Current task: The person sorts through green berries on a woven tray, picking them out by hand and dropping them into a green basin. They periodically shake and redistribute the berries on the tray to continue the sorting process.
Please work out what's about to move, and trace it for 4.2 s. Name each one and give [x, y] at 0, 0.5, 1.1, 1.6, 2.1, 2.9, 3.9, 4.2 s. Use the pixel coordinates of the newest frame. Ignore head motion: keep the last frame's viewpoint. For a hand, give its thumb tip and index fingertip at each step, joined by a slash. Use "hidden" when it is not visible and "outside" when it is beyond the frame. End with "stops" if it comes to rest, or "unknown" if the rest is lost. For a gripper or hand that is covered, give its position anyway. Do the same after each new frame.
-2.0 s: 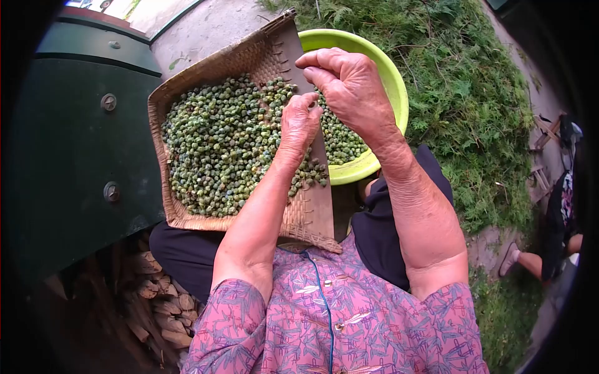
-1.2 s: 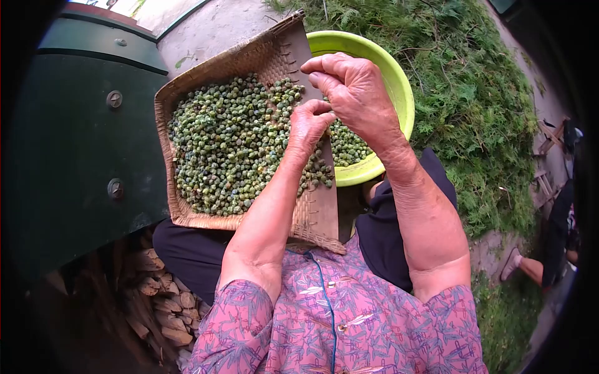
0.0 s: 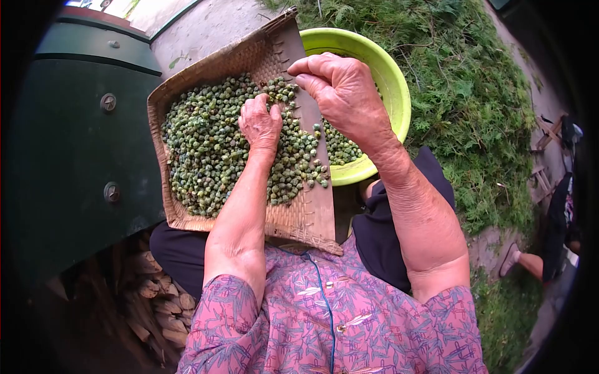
left hand: [273, 108]/[267, 101] [274, 102]/[271, 95] [286, 111]/[284, 101] [283, 126]/[287, 120] [343, 203]/[342, 200] [258, 100]/[257, 76] [281, 99]/[279, 85] [259, 98]/[261, 88]
right hand: [298, 77]/[295, 69] [299, 77]/[295, 68] [292, 105]/[286, 95] [299, 104]/[290, 95] [304, 94]/[297, 83] [313, 74]/[307, 65] stops

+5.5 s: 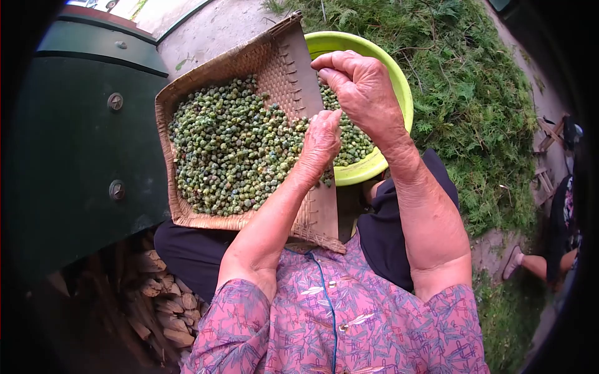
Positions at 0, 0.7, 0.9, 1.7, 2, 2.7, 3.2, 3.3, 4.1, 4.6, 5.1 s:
left hand: [332, 126]/[336, 112] [309, 140]/[298, 125] [311, 129]/[304, 114] [319, 137]/[320, 118] [314, 162]/[312, 148] [324, 180]/[316, 159] [311, 158]/[307, 138] [318, 154]/[314, 136] [345, 109]/[335, 94] [238, 163]/[234, 151] [232, 199]/[230, 192]

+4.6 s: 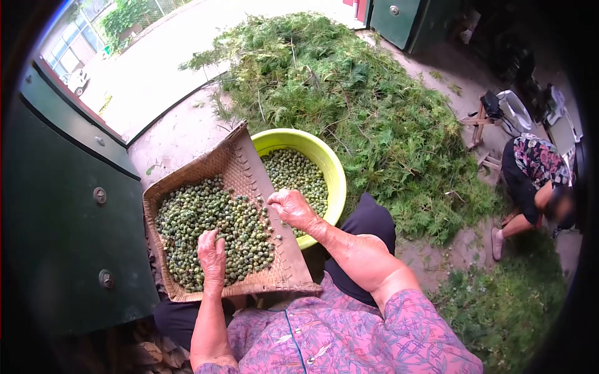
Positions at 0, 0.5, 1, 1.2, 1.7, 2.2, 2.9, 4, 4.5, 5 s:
woven tray: [223, 223] [222, 225] [222, 225] [222, 224] [218, 227] [218, 232] [216, 243] [225, 233] stops
left hand: [220, 241]/[215, 232] [220, 271]/[217, 265] [217, 271]/[217, 267] [216, 271]/[216, 266] [213, 271]/[210, 265] [206, 274]/[204, 268] [207, 266]/[194, 257] [197, 267]/[179, 261] stops
right hand: [273, 205]/[268, 202] [278, 234]/[275, 224] [289, 246]/[299, 231] [292, 251]/[295, 244] [291, 263]/[288, 257] [290, 279]/[288, 275] [296, 301]/[298, 297] [287, 224]/[285, 209] [281, 219]/[283, 217] [362, 208]/[358, 202]

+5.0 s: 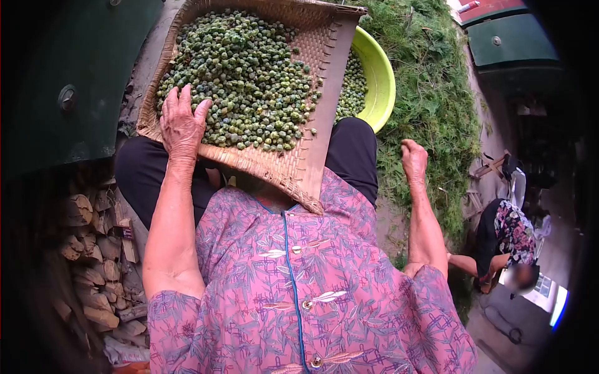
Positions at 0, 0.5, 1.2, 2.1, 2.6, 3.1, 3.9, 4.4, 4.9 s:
left hand: [206, 102]/[187, 85] [205, 102]/[186, 86] [205, 100]/[183, 83] [224, 93]/[196, 64] [224, 92]/[197, 63] unknown
right hand: [405, 146]/[404, 139] [316, 137]/[319, 131] [392, 137]/[392, 136] [288, 98]/[286, 85] [313, 77]/[313, 62] [325, 92]/[319, 75] [327, 104]/[320, 96] [288, 73]/[289, 59] [301, 97]/[297, 90]

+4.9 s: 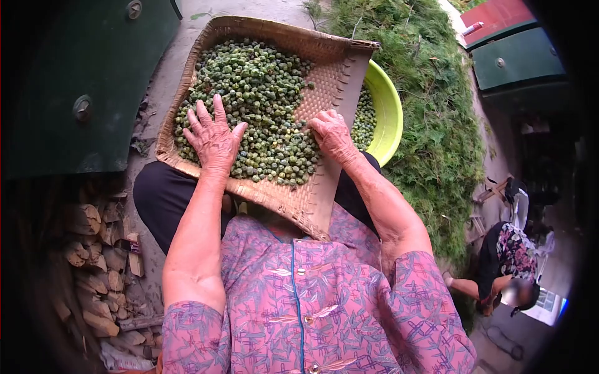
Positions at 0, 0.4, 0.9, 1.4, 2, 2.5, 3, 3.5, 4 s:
left hand: [242, 125]/[217, 95] [238, 123]/[215, 98] [229, 139]/[225, 131] stops
right hand: [315, 133]/[311, 126] [346, 118]/[342, 111] [349, 124]/[348, 119] [320, 132]/[316, 126] [313, 134]/[308, 129] [322, 153]/[314, 140] [359, 130]/[355, 125] [332, 151]/[326, 138] [334, 150]/[329, 142]

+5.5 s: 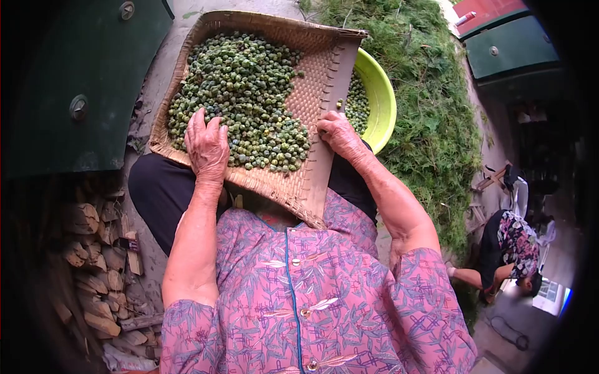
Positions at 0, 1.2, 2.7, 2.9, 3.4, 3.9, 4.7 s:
left hand: [223, 128]/[217, 119] [223, 128]/[217, 119] [224, 127]/[218, 116] [206, 122]/[198, 108] [203, 122]/[194, 110] stops
right hand: [326, 136]/[320, 130] [282, 155]/[276, 145] [316, 120]/[312, 109] [319, 119]/[316, 109] [371, 119]/[366, 109] [312, 128]/[312, 113] [330, 113]/[333, 101]

